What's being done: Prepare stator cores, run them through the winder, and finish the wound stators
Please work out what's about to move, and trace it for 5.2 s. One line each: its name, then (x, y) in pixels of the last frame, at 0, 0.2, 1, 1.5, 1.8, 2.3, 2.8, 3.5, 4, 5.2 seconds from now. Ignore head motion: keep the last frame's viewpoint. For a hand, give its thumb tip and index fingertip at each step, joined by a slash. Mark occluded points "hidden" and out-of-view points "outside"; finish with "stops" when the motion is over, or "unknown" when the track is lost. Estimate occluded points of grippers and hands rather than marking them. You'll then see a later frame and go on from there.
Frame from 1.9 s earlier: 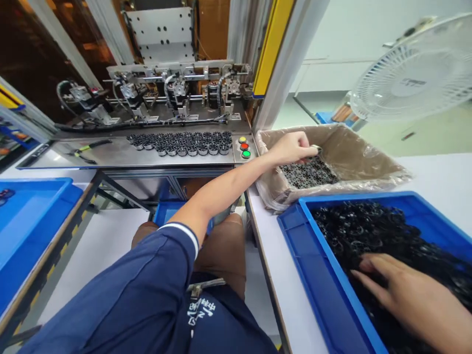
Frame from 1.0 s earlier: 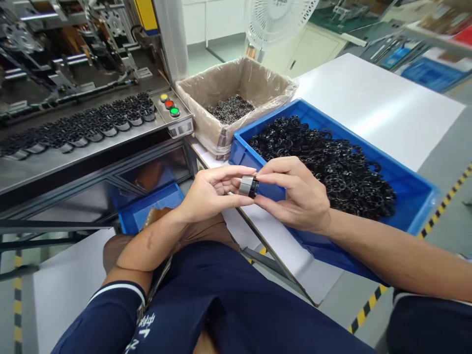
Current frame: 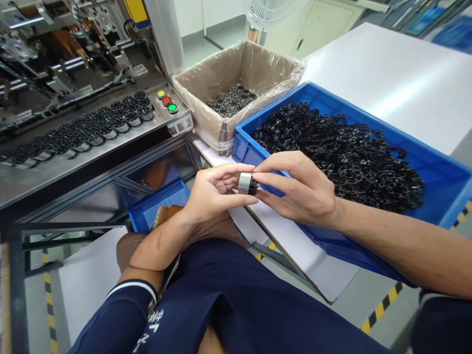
silver stator core: (244, 183) (243, 183) (243, 185) (223, 165) (228, 175) (218, 167) (244, 180) (242, 187) (243, 181) (48, 166)
black plastic end cap: (253, 185) (251, 184) (251, 187) (220, 170) (222, 177) (212, 168) hidden hidden hidden hidden
black plastic end cap: hidden hidden hidden hidden hidden (284, 133) (254, 181) (250, 190) (251, 182) (48, 161)
left hand: (258, 208)/(254, 170) (258, 206)/(253, 169) (256, 201)/(256, 168) (233, 172)/(233, 158) (238, 182)/(235, 159) (227, 186)/(231, 154) (258, 203)/(258, 169) (256, 210)/(256, 174) (255, 197)/(262, 160) (55, 165)/(47, 153)
right hand: (253, 191)/(253, 179) (255, 189)/(248, 184) (249, 199)/(244, 184) (282, 150)/(271, 148) (271, 159)/(276, 159) (276, 139)/(277, 131) (258, 189)/(254, 174) (256, 195)/(249, 193) (253, 192)/(248, 164) (251, 191)/(248, 173)

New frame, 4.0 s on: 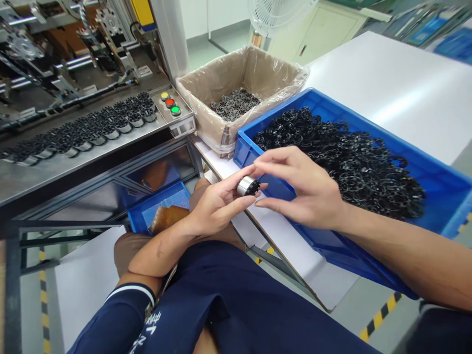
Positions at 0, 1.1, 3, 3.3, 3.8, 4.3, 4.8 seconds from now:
silver stator core: (245, 186) (51, 163) (56, 157) stops
black plastic end cap: (253, 187) (50, 159) hidden hidden hidden hidden hidden
silver stator core: hidden hidden hidden (208, 129) (209, 180) (240, 188) (238, 192)
black plastic end cap: hidden hidden hidden (285, 154) (243, 185) (249, 190) (246, 195)
left hand: (256, 203)/(264, 166) (57, 163)/(48, 150) (231, 87)/(229, 86) (208, 125)/(200, 131) (220, 199)/(217, 168) (249, 208)/(249, 174) (249, 214)/(247, 178)
right hand: (255, 197)/(251, 169) (253, 195)/(250, 178) (292, 160)/(290, 163) (285, 152)/(289, 152) (241, 191)/(234, 177) (248, 194)/(244, 181) (246, 201)/(242, 196)

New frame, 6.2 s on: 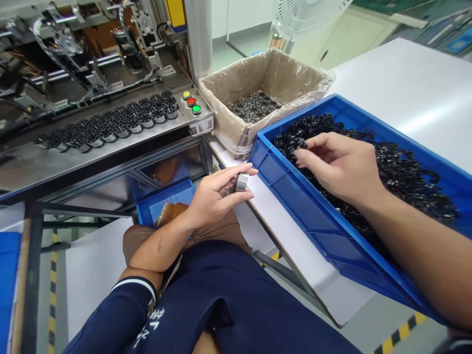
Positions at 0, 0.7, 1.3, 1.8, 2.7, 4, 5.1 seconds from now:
silver stator core: (242, 182) (264, 195) (262, 196) (188, 230) (57, 234) (85, 150) hidden
black plastic end cap: (301, 148) (276, 197) (275, 199) (194, 242) (50, 234) hidden hidden
left hand: (254, 197)/(258, 166) (281, 218)/(280, 181) (283, 222)/(277, 182) (198, 287)/(206, 212) (49, 262)/(68, 212) (73, 162)/(86, 154) outside
right hand: (297, 150)/(299, 151) (281, 195)/(279, 193) (275, 209)/(276, 191) (199, 249)/(179, 241) (66, 239)/(17, 235) (40, 141)/(33, 140) outside

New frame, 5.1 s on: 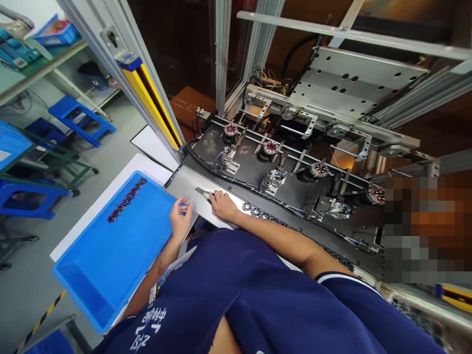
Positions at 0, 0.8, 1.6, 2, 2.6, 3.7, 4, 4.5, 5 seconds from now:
green and black cutting pliers: (207, 196) (194, 151) (212, 139) (213, 139) (208, 137) (260, 157) (258, 157) (320, 193) (316, 187)
left hand: (191, 203)/(185, 196) (218, 197)/(216, 198) (216, 198)/(216, 195) (216, 198)/(216, 196) (218, 198)/(215, 196) (216, 197)/(212, 195) (217, 197)/(213, 195) stops
right hand: (211, 206)/(208, 193) (194, 129)/(193, 136) (209, 127)/(210, 131) (210, 126)/(210, 131) (201, 128)/(202, 130) (260, 149)/(255, 151) (259, 148)/(255, 151) (318, 195)/(304, 186) (317, 183)/(309, 183)

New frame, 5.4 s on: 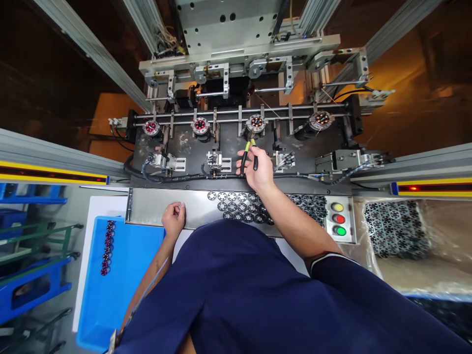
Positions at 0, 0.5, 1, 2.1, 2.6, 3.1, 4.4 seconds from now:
green and black cutting pliers: (249, 151) (241, 166) (320, 154) hidden (190, 211) (196, 208) (196, 208)
left hand: (182, 203)/(180, 205) (182, 203)/(181, 205) (182, 204)/(180, 203) (185, 203)/(184, 205) (192, 215)/(193, 216) (136, 182)/(132, 173) (149, 128)/(150, 129)
right hand: (251, 144)/(247, 147) (245, 165)/(237, 163) (329, 148)/(317, 147) unknown

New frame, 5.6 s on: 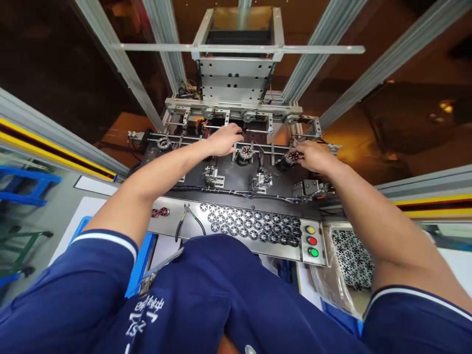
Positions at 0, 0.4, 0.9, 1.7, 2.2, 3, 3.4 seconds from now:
copper-wire wound stator: (246, 151) (247, 153) (250, 147) (231, 168) (217, 176) (152, 221) (150, 223)
copper-wire wound stator: (294, 155) (292, 159) (293, 158) (291, 158) (294, 156) (163, 224) (161, 223)
left hand: (234, 150)/(239, 141) (240, 157)/(245, 153) (250, 152)/(251, 152) (228, 174)/(233, 155) (215, 183)/(211, 161) (157, 223)/(149, 215) (157, 236)/(147, 227)
right hand: (297, 156)/(290, 153) (295, 166)/(289, 158) (293, 164)/(289, 158) (294, 163)/(290, 159) (294, 160)/(292, 157) (166, 224)/(162, 227) (219, 230)/(215, 226)

